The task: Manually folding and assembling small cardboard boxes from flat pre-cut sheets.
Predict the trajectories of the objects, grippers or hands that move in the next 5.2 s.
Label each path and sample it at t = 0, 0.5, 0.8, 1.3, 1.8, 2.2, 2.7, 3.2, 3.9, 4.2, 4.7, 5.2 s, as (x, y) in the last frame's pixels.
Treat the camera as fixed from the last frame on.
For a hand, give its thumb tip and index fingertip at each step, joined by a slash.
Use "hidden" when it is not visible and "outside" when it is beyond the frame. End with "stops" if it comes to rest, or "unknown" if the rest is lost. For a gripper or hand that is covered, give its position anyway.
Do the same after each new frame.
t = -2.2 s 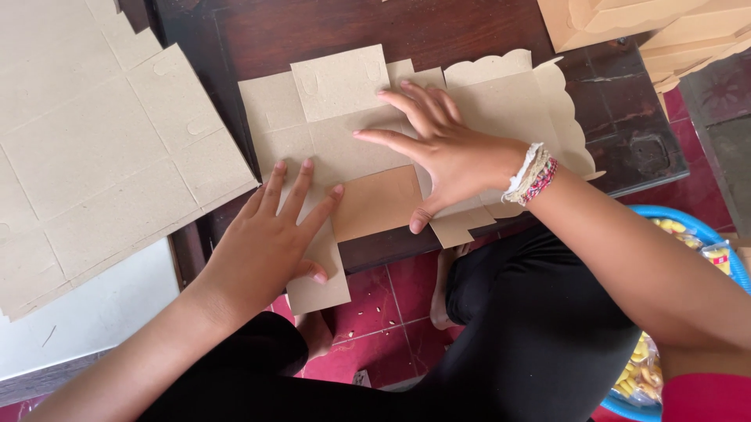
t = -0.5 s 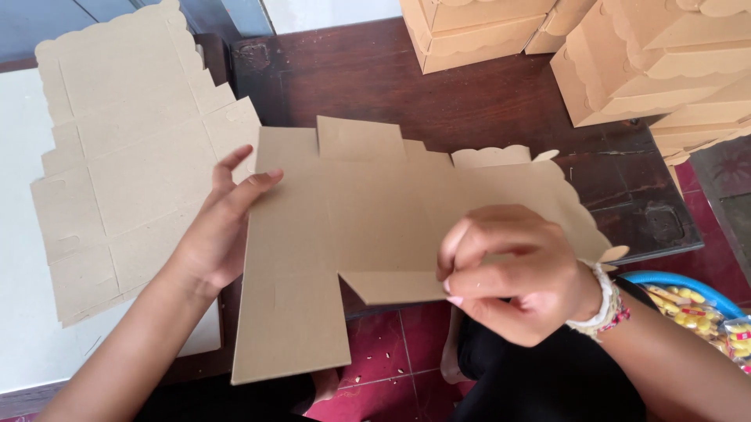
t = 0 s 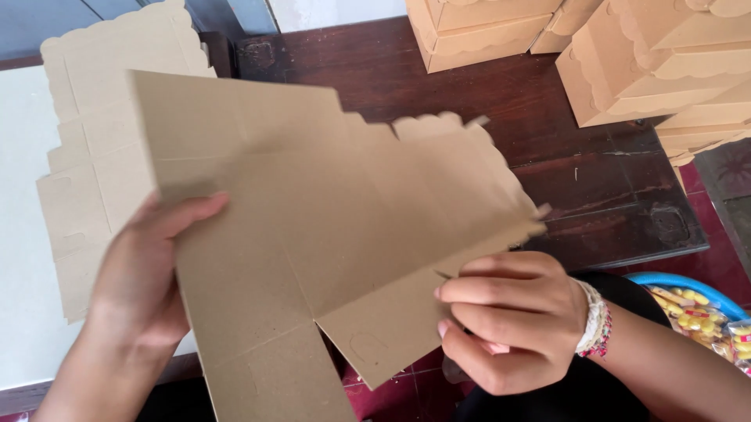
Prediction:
pre-cut cardboard box sheet with scalloped lid: (364, 211) (297, 179) (343, 167) (352, 162) (353, 146) (352, 147) (351, 143) stops
left hand: (220, 201)/(234, 170) (113, 259)/outside (324, 251)/(332, 240) (358, 265)/(382, 257) (371, 264)/(380, 235) (346, 255)/(364, 228) (327, 264)/(334, 239) (323, 237)/(326, 217) (315, 216)/(303, 195) (315, 217)/(308, 194) stops
right hand: (445, 318)/(466, 330) (445, 183)/(441, 195) (466, 142)/(461, 157) (454, 153)/(463, 164) (410, 229)/(391, 221) (436, 274)/(397, 229) (459, 243)/(422, 227) (442, 204)/(429, 185) (428, 180)/(460, 158) (425, 178)/(456, 160) (428, 187)/(421, 190) (417, 211)/(422, 196)

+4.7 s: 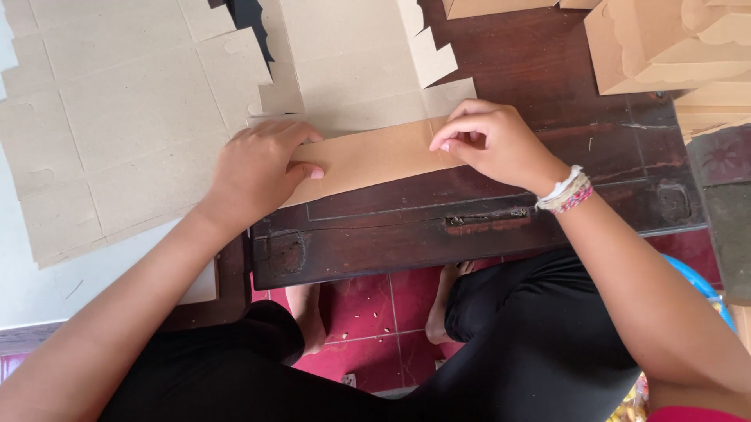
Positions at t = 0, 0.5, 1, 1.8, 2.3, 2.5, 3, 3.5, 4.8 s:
pre-cut cardboard box sheet with scalloped lid: (359, 89) (360, 85) (357, 89) (361, 88) (359, 87) (358, 87) (361, 83) (377, 78) (401, 115)
left hand: (317, 171)/(314, 144) (317, 170)/(314, 141) (315, 170)/(313, 143) (310, 170)/(312, 140) (313, 170)/(314, 141) (319, 170)/(314, 140) (318, 171)/(315, 141) (329, 204)/(346, 209) (415, 323)/(448, 243)
right hand: (444, 145)/(437, 148) (429, 172)/(437, 156) (392, 178)/(416, 152) (313, 198)/(334, 166) (377, 182)/(401, 132) (386, 181)/(408, 123) (445, 167)/(466, 88) (514, 142)/(522, 150) (540, 142)/(533, 126)

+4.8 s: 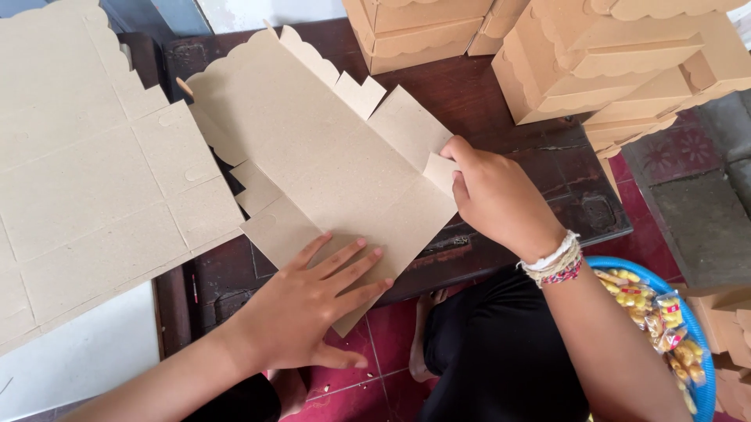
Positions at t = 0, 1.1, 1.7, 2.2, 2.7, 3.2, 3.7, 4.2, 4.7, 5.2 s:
pre-cut cardboard box sheet with scalloped lid: (329, 170) (318, 155) stops
left hand: (368, 369)/(390, 283) (410, 238)/(412, 200) (410, 239)/(422, 205) (410, 237)/(415, 207) (409, 239)/(422, 205) (411, 236)/(417, 208) (412, 234)/(416, 208) (412, 234)/(417, 210) (413, 236)/(421, 219) (413, 238)/(425, 221)
right hand: (461, 176)/(451, 163) (436, 181)/(436, 193) (432, 206)/(435, 195) (434, 173)/(450, 176) (432, 178)/(442, 173) (437, 183)/(450, 160) (451, 192)/(464, 170) (460, 202)/(469, 176) (459, 189)/(465, 175) (449, 198)/(462, 175)

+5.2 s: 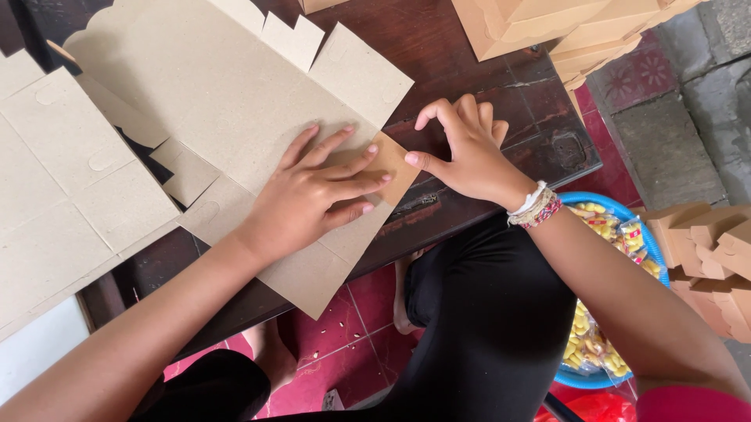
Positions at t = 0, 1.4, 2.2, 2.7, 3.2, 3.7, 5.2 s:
pre-cut cardboard box sheet with scalloped lid: (255, 117) (257, 116) (242, 120) (237, 120) (239, 119) (246, 115) (243, 121)
left hand: (373, 205)/(385, 185) (372, 200)/(383, 177) (288, 272)/(301, 222) (257, 249)/(292, 215) (263, 243)/(285, 206) (262, 256)/(309, 222) (263, 247)/(300, 214)
right hand: (409, 156)/(421, 128) (449, 76)/(436, 95) (309, 328)/(316, 275) (317, 280)/(335, 299) (352, 240)/(367, 252) (373, 222)/(398, 227) (317, 231)/(354, 238)

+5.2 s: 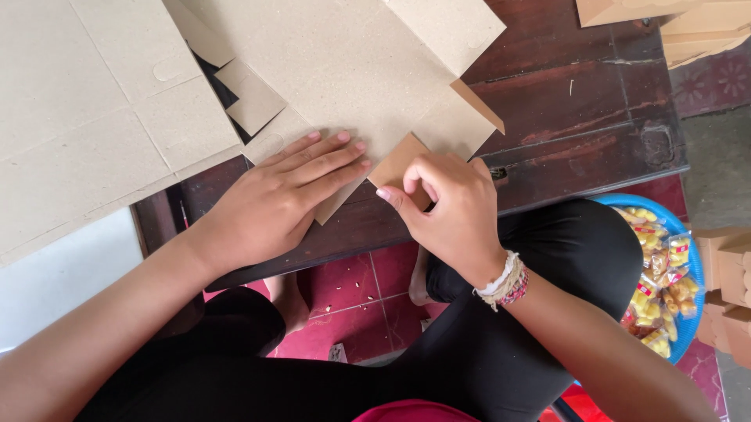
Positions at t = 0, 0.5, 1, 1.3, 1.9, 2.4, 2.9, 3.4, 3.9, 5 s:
pre-cut cardboard box sheet with scalloped lid: (326, 47) (324, 50) (328, 45) (332, 41) (346, 39) (348, 44) (350, 49) (349, 38) (342, 25) (160, 69)
left hand: (320, 191)/(368, 162) (314, 197)/(366, 163) (315, 190)/(367, 161) (312, 188)/(368, 161) (387, 198)/(382, 147) (369, 202)/(369, 190) (358, 195)/(362, 197) (356, 191)/(369, 179) (342, 251)/(341, 110) (35, 143)/(26, 149)
right hand: (380, 184)/(419, 198) (363, 171)/(409, 182) (374, 192)/(424, 194) (395, 210)/(447, 203) (414, 108)/(411, 122) (485, 62)/(475, 54) (486, 59)/(464, 57) (477, 46)/(476, 32) (446, 170)/(458, 171) (463, 154)/(471, 148)

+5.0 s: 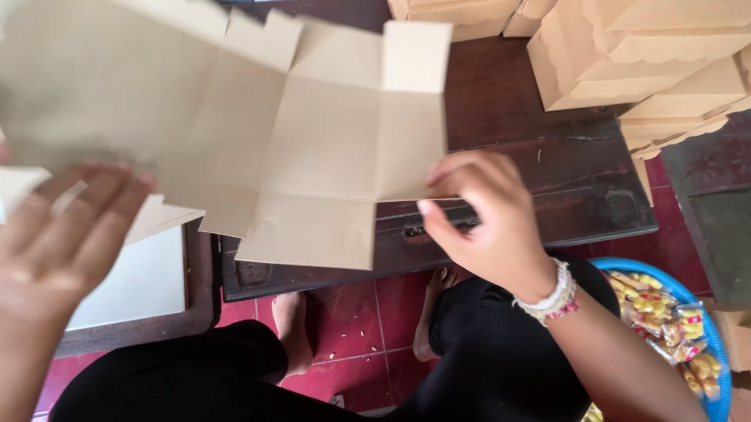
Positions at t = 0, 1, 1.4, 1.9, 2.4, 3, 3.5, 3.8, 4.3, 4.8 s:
pre-cut cardboard box sheet with scalloped lid: (229, 135) (255, 169) stops
left hand: (146, 175)/(140, 178) (316, 236)/(313, 249) (349, 239)/(362, 226) (353, 221)/(359, 223) (355, 226)/(335, 218) (350, 218)/(368, 211) stops
right hand: (426, 198)/(432, 195) (391, 206)/(384, 206) (379, 212)/(368, 218) (378, 221)/(363, 215) (364, 227)/(360, 227) (364, 238)/(373, 255) (369, 237)/(374, 253) (371, 234)/(374, 251) stops

